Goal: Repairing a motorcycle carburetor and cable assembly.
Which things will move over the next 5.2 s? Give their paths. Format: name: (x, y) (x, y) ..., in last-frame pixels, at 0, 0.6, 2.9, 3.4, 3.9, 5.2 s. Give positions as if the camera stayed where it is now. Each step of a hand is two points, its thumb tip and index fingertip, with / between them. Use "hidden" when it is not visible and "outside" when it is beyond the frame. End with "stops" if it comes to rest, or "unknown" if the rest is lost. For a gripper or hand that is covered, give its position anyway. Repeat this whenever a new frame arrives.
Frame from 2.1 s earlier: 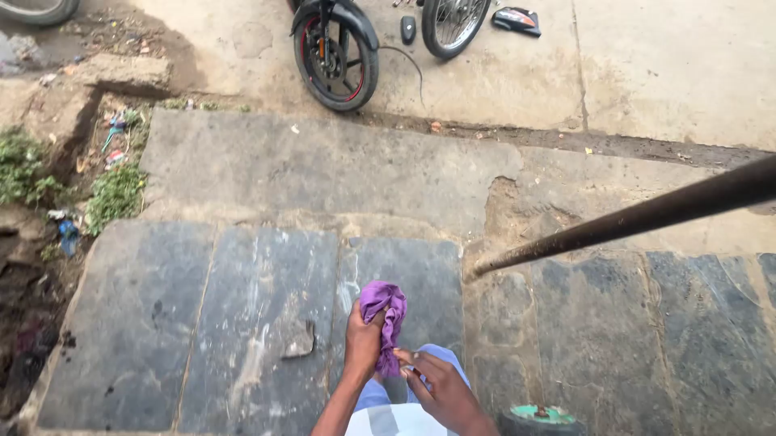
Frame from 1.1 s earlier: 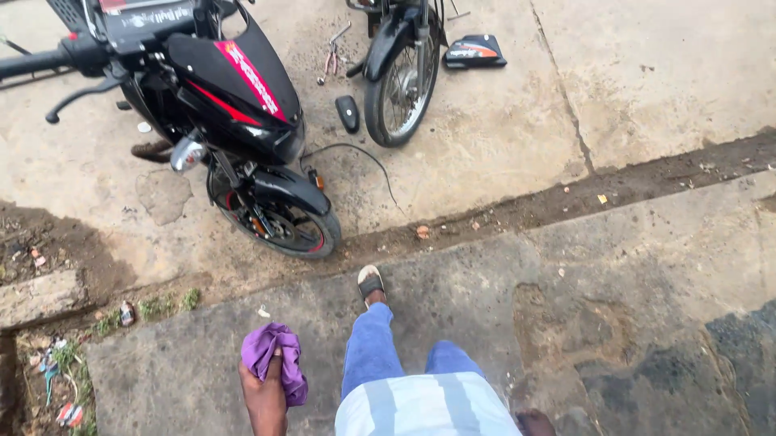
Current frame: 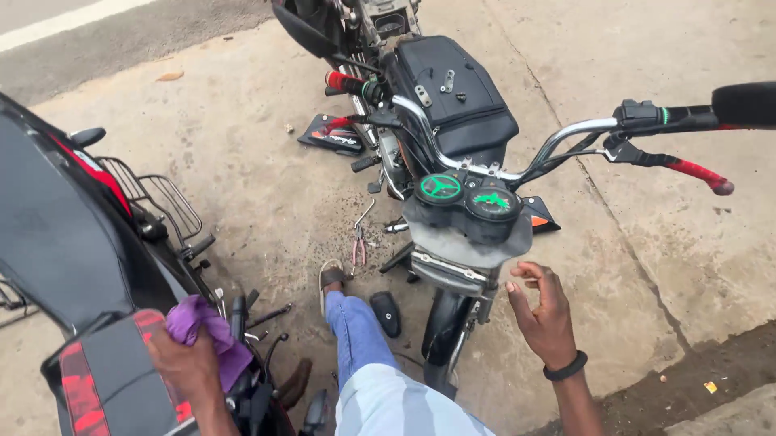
purple cloth: (206, 333) (179, 10) hidden hidden (373, 217) (372, 224)
left hand: (197, 324)/(170, 326) (194, 11)/(191, 5) unknown
right hand: (511, 283)/(519, 265) (504, 183)/(508, 182) (343, 201)/(351, 209) (349, 185)/(360, 186) (374, 226)/(380, 227) (381, 226)/(385, 222)

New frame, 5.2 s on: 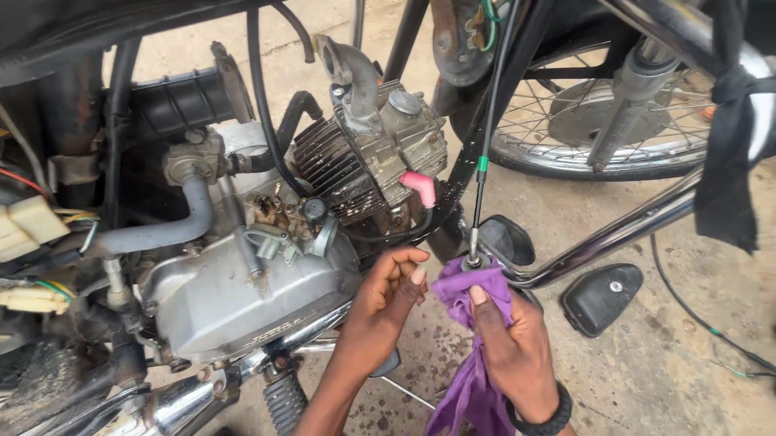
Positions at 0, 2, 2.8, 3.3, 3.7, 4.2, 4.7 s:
purple cloth: (473, 333) hidden hidden outside (684, 281) (620, 258) (652, 248)
left hand: (423, 278)/(429, 261) (445, 262)/(468, 262) (448, 252)/(459, 279) (437, 264)/(445, 269) (423, 263)/(429, 245) (415, 263)/(427, 261) (396, 285)/(407, 260)

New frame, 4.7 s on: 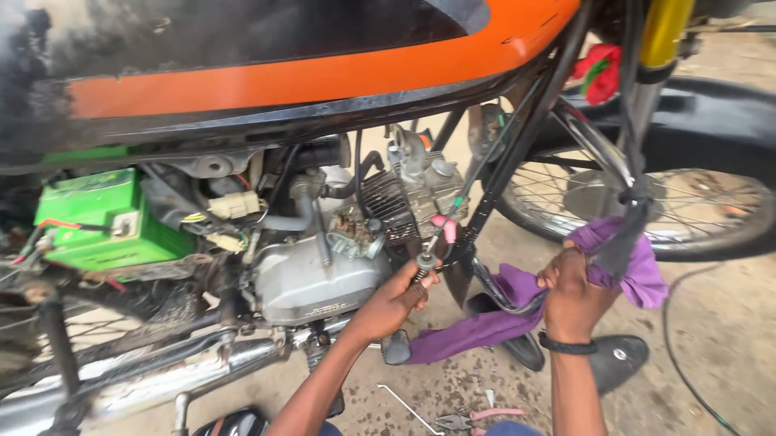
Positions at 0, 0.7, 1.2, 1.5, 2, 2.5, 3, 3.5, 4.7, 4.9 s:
purple cloth: (588, 269) (596, 275) (603, 261) (602, 259) (609, 262) (611, 266) (606, 262) stops
throttle cable with spring and slide: (426, 263) (439, 281) (470, 294) (461, 290) (469, 295) (501, 305) (509, 305) (505, 300) (503, 296) (504, 292)
left hand: (426, 272)/(435, 261) (423, 307)/(447, 303) (481, 317)/(480, 319) (484, 312)/(475, 316) (482, 336)/(484, 315) (508, 369)/(518, 333) (503, 376)/(527, 352) (502, 364)/(527, 340) (494, 373)/(485, 350) (491, 366)/(486, 347)
right hand: (571, 246)/(574, 242) (560, 253)/(561, 247) (564, 251)/(560, 253) (560, 248)/(563, 245) (561, 247)/(566, 247) (563, 249)/(570, 247) (561, 249)/(579, 243) (560, 246)/(569, 243) (553, 245)/(562, 241) (553, 246)/(584, 231)

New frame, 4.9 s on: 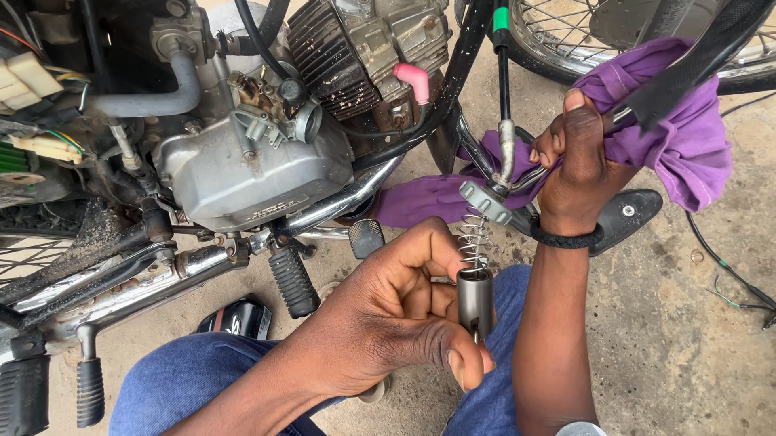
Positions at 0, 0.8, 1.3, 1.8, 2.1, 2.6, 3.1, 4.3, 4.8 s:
purple cloth: (655, 127) (648, 129) (635, 128) (643, 123) (638, 132) (408, 330) (377, 341) stops
throttle cable with spring and slide: (485, 206) (435, 196) (463, 191) (488, 189) (487, 195) (436, 193) (423, 193) (385, 112) (385, 112)
metal carburetor body: (275, 111) (275, 111) (275, 111) (275, 111) (275, 111) (275, 111) (275, 111) (306, 255) (337, 365)
left hand: (457, 331)/(456, 288) (448, 266)/(502, 232) (445, 297)/(491, 280) (453, 263)/(511, 252) (462, 264)/(501, 263) (411, 237)/(450, 223) (390, 234)/(424, 212) (335, 292)/(278, 208) outside/(292, 297)
right hand: (574, 106)/(627, 74) (572, 109)/(593, 95) (574, 104)/(592, 97) (577, 101)/(576, 113) (589, 99)/(584, 109) (433, 277)/(432, 260) (459, 289)/(444, 248) (465, 303)/(445, 242) (449, 375)/(446, 343)

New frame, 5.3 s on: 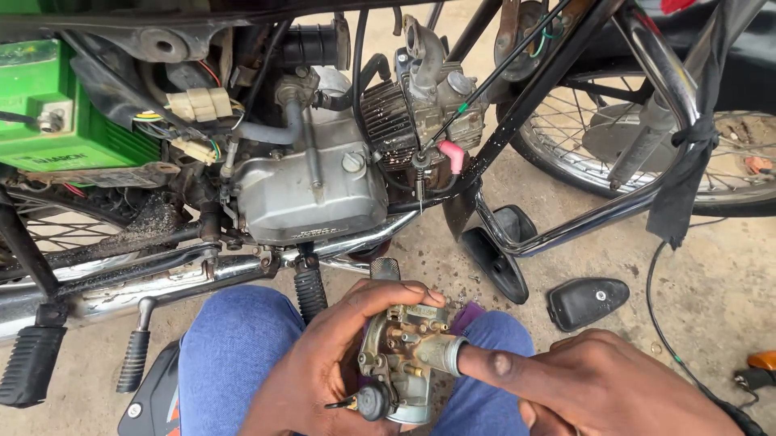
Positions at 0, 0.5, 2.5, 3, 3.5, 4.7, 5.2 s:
purple cloth: (463, 320) (463, 320) hidden hidden (479, 313) (476, 313) (431, 330)
metal carburetor body: (406, 361) (416, 368) hidden hidden hidden (382, 329) (382, 323)
left hand: (397, 426)/(417, 287) outside/(438, 302) unknown
right hand: (525, 409)/(468, 358) (523, 413)/(478, 374) unknown

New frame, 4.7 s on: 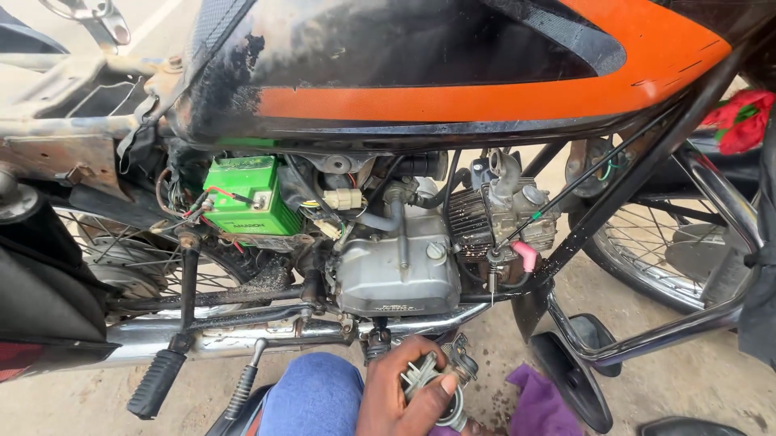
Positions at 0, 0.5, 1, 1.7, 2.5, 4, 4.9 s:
purple cloth: (533, 409) (483, 409) (517, 433) outside outside (501, 412) (484, 425)
metal carburetor body: (436, 381) (436, 380) (424, 387) (450, 386) (428, 388) (440, 337) (411, 329)
left hand: (447, 379)/(439, 370) (422, 351)/(437, 362) (388, 349)/(426, 346) (456, 369)/(445, 369) (370, 347)/(419, 349) (428, 351)/(416, 337) (396, 345)/(389, 333)
right hand: (456, 411)/(446, 413) (463, 413)/(462, 408) outside/(538, 410) (475, 422)/(463, 399) outside/(541, 409) (485, 422)/(541, 413) (503, 435)/(526, 374)

